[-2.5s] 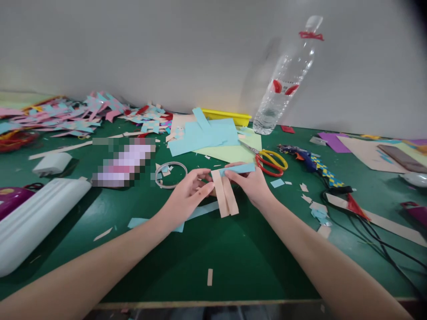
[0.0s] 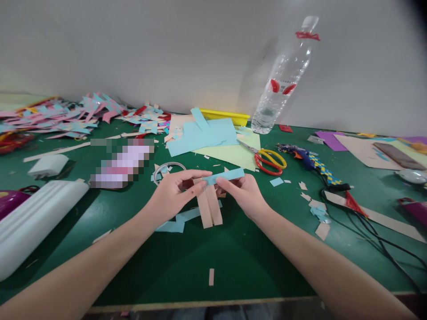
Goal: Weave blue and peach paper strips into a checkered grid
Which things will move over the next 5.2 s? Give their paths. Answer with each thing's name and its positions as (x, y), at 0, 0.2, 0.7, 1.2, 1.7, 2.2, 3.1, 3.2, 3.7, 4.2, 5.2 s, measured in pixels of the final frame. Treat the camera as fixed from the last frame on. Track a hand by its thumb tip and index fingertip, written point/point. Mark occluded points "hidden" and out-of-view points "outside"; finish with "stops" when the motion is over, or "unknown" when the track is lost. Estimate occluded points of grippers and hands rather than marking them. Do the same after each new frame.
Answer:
woven blue and peach paper strips: (212, 195) (212, 195) (213, 192) (211, 195) (188, 165) (166, 150) (157, 147) (157, 147) (173, 156) (176, 156) (187, 158)
folded peach paper strip: hidden hidden hidden hidden (211, 192) (206, 188) (207, 183) (207, 181) (214, 166) (226, 154) (208, 171)
left hand: (206, 183)/(210, 176) (208, 184)/(211, 176) (206, 180)/(210, 174) (205, 179)/(208, 182) (176, 154)/(177, 159) (148, 140)/(151, 145) (141, 140)/(138, 147) (142, 141)/(138, 149) (158, 144)/(157, 147) (171, 156)/(176, 156) (182, 165)/(184, 164)
right hand: (216, 179)/(214, 185) (215, 179)/(215, 184) (219, 177)/(215, 181) (218, 179)/(216, 183) (217, 184)/(218, 175) (217, 193)/(220, 192) (224, 185)/(220, 188) (224, 182)/(221, 185) (230, 170)/(228, 171) (240, 164)/(236, 165) (229, 179)/(223, 179)

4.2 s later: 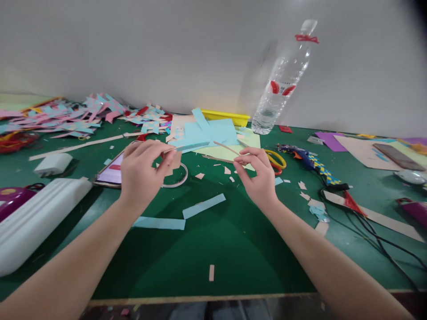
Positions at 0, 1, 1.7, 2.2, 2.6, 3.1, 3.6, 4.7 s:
woven blue and peach paper strips: (177, 155) (188, 157) (198, 166) (206, 176) (206, 175) (211, 186) (209, 184) (197, 181)
folded peach paper strip: (226, 153) (208, 168) (206, 173) (213, 178) (213, 177) (217, 184) (216, 182) (214, 174)
left hand: (172, 154)/(177, 155) (183, 164)/(185, 163) (188, 168)/(193, 167) (199, 179)/(203, 177) (198, 177)/(202, 179) (206, 183)/(207, 187) (205, 182)/(207, 185) (190, 163)/(190, 170)
right hand: (239, 163)/(235, 163) (229, 177)/(223, 177) (224, 180)/(219, 180) (218, 186)/(214, 186) (220, 185)/(216, 180) (221, 182)/(217, 178) (219, 184)/(214, 176) (216, 176)/(218, 173)

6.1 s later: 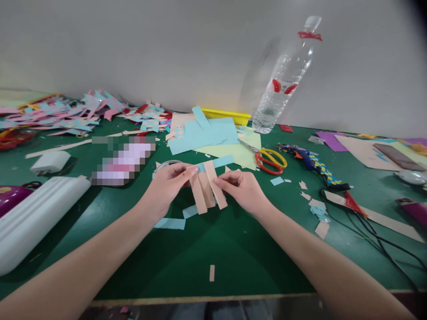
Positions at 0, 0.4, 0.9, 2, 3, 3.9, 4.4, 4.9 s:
woven blue and peach paper strips: (203, 185) (203, 185) (206, 189) (211, 217) (211, 219) (210, 220) (212, 214) (220, 202)
folded peach paper strip: (216, 185) (216, 186) (216, 189) (223, 221) (223, 223) (222, 225) (222, 219) (228, 206)
left hand: (199, 166)/(198, 174) (199, 167)/(198, 174) (201, 168)/(199, 175) (214, 195)/(210, 199) (214, 194)/(210, 197) (214, 194)/(212, 197) (207, 181)/(205, 181) (192, 194)/(186, 200)
right hand: (214, 181)/(214, 186) (214, 181)/(215, 187) (234, 157)/(226, 166) (218, 195)/(218, 196) (217, 196)/(219, 196) (214, 201)/(215, 195) (217, 196)/(217, 191) (225, 184)/(225, 182)

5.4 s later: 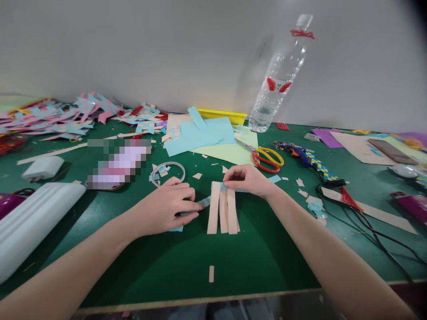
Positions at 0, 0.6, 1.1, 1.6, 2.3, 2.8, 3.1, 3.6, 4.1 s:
folded blue paper strip: (200, 204) (187, 191) (187, 189) (188, 190) (189, 190) (189, 185) (187, 184) (183, 186) (190, 200)
left hand: (196, 211)/(202, 210) (179, 179)/(181, 180) (191, 196)/(198, 182) (189, 192)/(194, 187) (188, 192)/(191, 188) (182, 182)/(189, 174) (181, 179)/(185, 166) (183, 178)/(185, 169) (190, 190)/(195, 171)
right hand: (224, 185)/(225, 184) (217, 187)/(215, 184) (256, 147)/(248, 155) (234, 165)/(231, 172) (228, 171)/(225, 175) (227, 172)/(224, 176) (227, 173)/(223, 173) (220, 179)/(214, 176) (211, 188)/(200, 176)

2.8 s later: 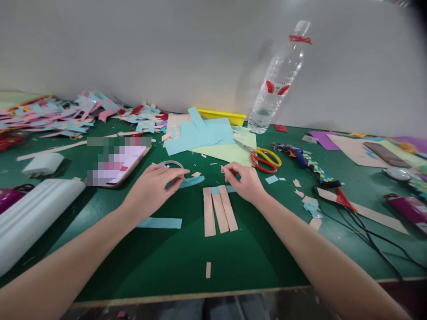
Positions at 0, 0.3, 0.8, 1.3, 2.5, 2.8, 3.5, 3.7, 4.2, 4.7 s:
folded blue paper strip: (188, 182) (186, 182) (182, 183) (189, 196) (189, 212) (188, 213) (189, 186) (186, 189) (172, 198) (191, 205)
left hand: (182, 180)/(188, 173) (180, 177)/(185, 165) (182, 176)/(185, 168) (189, 187)/(194, 169) (194, 198)/(203, 175) (195, 198)/(204, 185) (188, 185)/(190, 187) (184, 181)/(186, 181) (183, 184)/(180, 183) (181, 185)/(179, 185)
right hand: (226, 171)/(223, 175) (225, 171)/(222, 172) (219, 178)/(213, 175) (210, 186)/(199, 174) (207, 190)/(202, 189) (207, 191)/(202, 192) (210, 187)/(202, 183) (215, 183)/(205, 182) stops

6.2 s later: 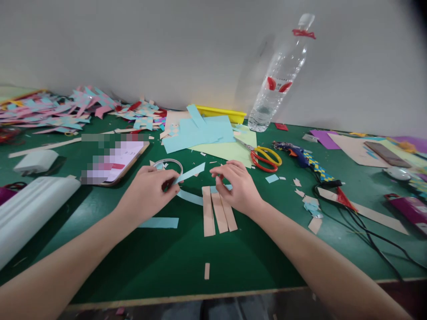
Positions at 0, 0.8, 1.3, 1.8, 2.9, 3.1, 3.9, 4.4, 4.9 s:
woven blue and peach paper strips: (218, 209) (220, 210) (221, 210) (221, 210) (220, 208) (219, 208) (219, 207) (221, 206) (211, 202)
folded blue paper strip: (190, 174) (194, 180) (192, 192) (190, 188) (189, 187) (187, 186) (184, 192) stops
left hand: (177, 183)/(177, 186) (179, 186)/(182, 183) (175, 185)/(180, 182) (181, 187)/(182, 184) (183, 190)/(181, 187) (183, 189)/(181, 186) (175, 186)/(177, 182) (175, 186)/(178, 183) (190, 193)/(188, 189)
right hand: (219, 178)/(210, 176) (212, 186)/(211, 184) (228, 179)/(227, 177) (223, 195)/(220, 188) (223, 188)/(223, 189) (224, 187)/(224, 188) (225, 186)/(225, 183) (226, 185)/(226, 181) (218, 182)/(219, 181)

